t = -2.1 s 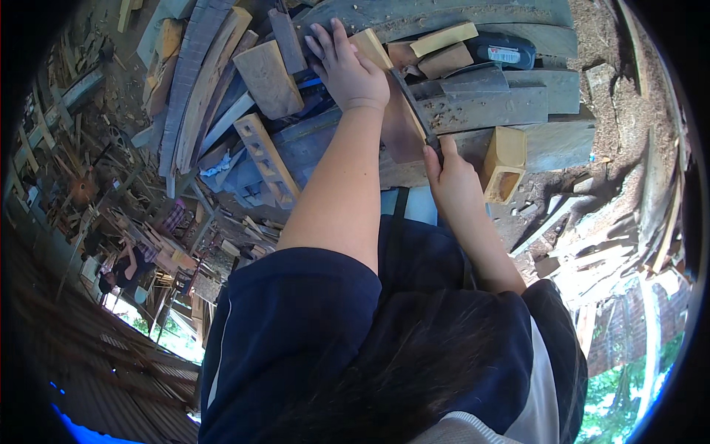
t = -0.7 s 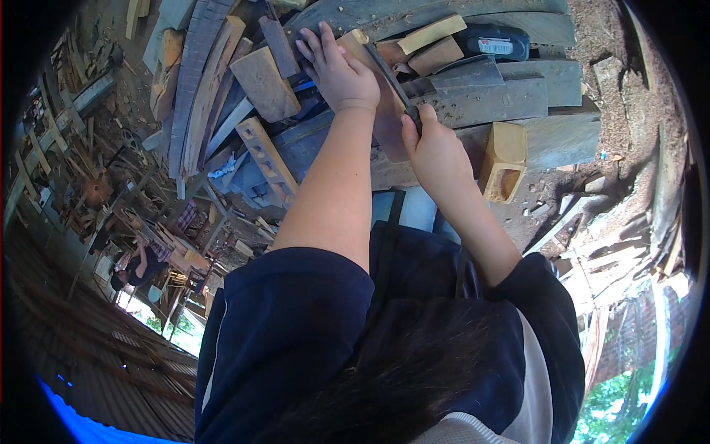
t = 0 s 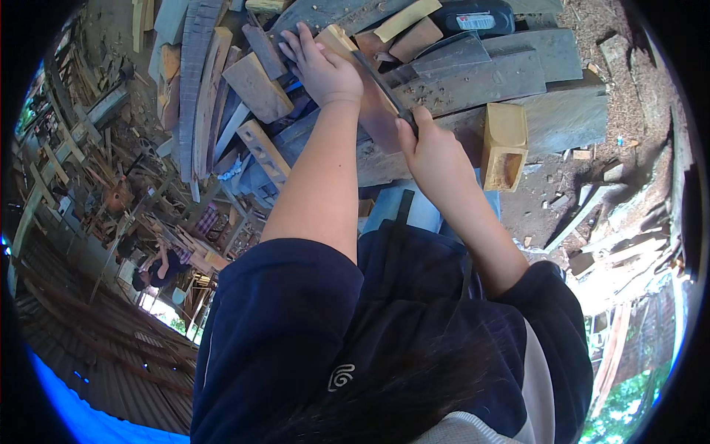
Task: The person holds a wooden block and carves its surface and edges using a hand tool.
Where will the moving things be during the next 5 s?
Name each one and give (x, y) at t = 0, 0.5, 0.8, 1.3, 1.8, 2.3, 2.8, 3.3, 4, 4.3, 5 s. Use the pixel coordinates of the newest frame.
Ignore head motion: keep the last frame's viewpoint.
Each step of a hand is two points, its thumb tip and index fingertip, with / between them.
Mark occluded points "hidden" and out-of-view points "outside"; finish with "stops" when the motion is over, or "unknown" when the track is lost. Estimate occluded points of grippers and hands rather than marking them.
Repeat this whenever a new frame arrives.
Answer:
metal file with dark handle: (392, 97) (398, 92) (393, 85) (409, 105) (421, 134) (428, 149) (427, 145) (405, 126) (423, 146) (422, 144) (428, 145)
right hand: (397, 119)/(415, 122) (404, 120)/(421, 121) (397, 107)/(415, 107) (421, 141)/(432, 121) (433, 171)/(438, 151) (437, 185)/(451, 181) (427, 177)/(446, 180) (409, 155)/(419, 161) (428, 178)/(444, 181) stops

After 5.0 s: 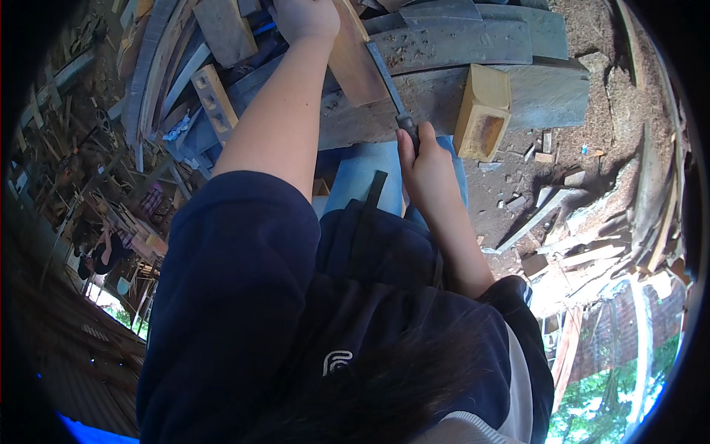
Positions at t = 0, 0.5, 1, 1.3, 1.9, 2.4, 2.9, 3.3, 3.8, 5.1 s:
metal file with dark handle: (398, 103) (395, 106) (397, 124) (390, 100) (404, 106) (404, 103) (401, 97) (403, 99) (393, 102) (393, 98)
right hand: (399, 134)/(415, 141) (395, 136)/(411, 144) (398, 152)/(411, 160) (391, 128)/(406, 135) (407, 134)/(423, 147) (411, 127)/(423, 146) (407, 125)/(419, 141) (407, 129)/(422, 139) (392, 130)/(403, 142) (391, 127)/(410, 133)

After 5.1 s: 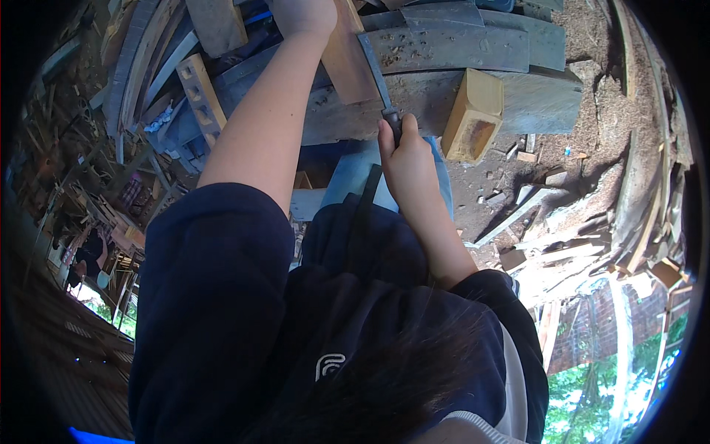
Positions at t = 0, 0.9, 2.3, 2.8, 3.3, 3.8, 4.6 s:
metal file with dark handle: (385, 95) (390, 95) (378, 58) (389, 90) (384, 90) (371, 73) (382, 79)
right hand: (381, 126)/(400, 132) (389, 124)/(404, 135) (379, 94)/(398, 104) (386, 121)/(404, 128) (381, 118)/(396, 127) (372, 96)/(380, 115) (378, 110)/(401, 121)

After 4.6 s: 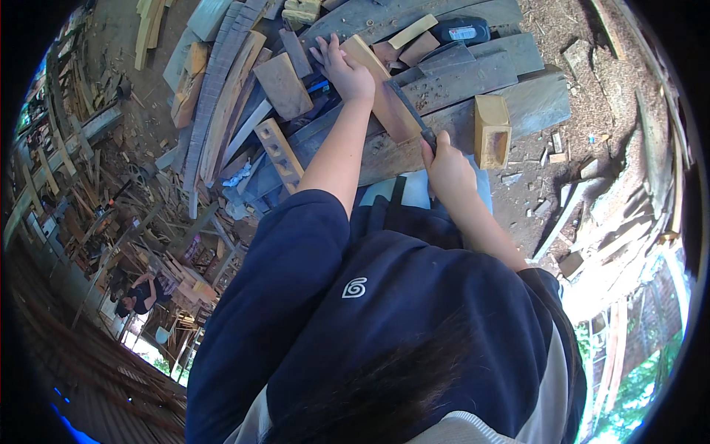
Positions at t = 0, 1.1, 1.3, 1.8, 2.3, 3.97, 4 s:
flat wooden block: (383, 90) (379, 85) (378, 84) (385, 90) (382, 93) (233, 173) (234, 174)
metal file with dark handle: (419, 120) (415, 110) (402, 86) (423, 124) (427, 110) (457, 153) (454, 153)
left hand: (342, 52)/(334, 34) (339, 55)/(332, 36) (340, 54)/(334, 35) (345, 59)/(337, 37) (341, 61)/(336, 39) (199, 166)/(225, 176) (199, 167)/(225, 176)
right hand: (422, 144)/(440, 148) (416, 133)/(434, 135) (406, 108)/(425, 109) (430, 138)/(437, 155) (433, 130)/(434, 144) (404, 226)/(434, 200) (399, 227)/(431, 198)

